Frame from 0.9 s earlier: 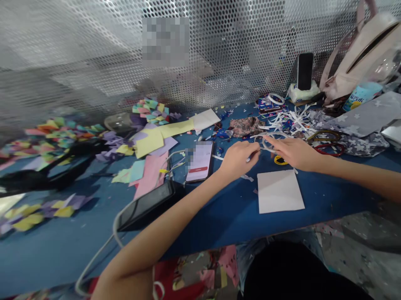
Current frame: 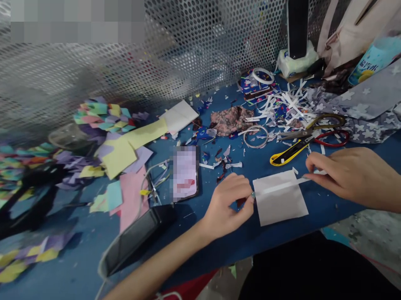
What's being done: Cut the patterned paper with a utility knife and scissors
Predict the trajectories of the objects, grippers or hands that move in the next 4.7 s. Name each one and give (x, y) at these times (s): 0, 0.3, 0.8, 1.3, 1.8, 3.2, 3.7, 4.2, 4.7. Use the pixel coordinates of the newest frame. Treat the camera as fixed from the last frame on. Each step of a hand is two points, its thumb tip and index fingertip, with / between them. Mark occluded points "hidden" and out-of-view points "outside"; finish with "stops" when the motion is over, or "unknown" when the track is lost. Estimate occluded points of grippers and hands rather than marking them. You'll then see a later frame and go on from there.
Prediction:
white tape roll: (321, 174) (334, 194) (318, 190) (320, 176) (322, 162) stops
strip of white tape: (280, 187) (286, 200) (293, 216) (298, 239) (284, 225) (265, 165) (266, 164) (266, 165) (270, 171)
left hand: (251, 193)/(239, 211) (255, 208)/(250, 226) (261, 225)/(252, 249) (280, 276)/(252, 286) (270, 239)/(258, 251) (249, 178)/(245, 194) (248, 178)/(246, 193) (249, 177)/(246, 192) (252, 180)/(252, 184)
right hand: (306, 176)/(316, 176) (313, 194)/(334, 192) (318, 208)/(326, 216) unknown

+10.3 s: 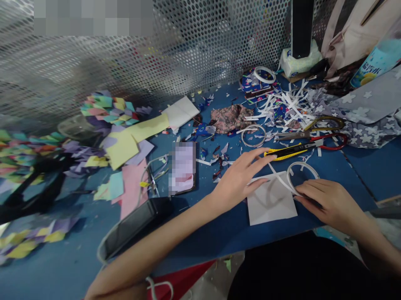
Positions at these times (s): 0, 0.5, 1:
white tape roll: (303, 179) (312, 176) (332, 154)
left hand: (269, 177)/(275, 160) (275, 182)/(275, 185) (265, 216)/(269, 223)
right hand: (297, 195)/(296, 198) (313, 186)/(305, 187) (324, 169)/(317, 162)

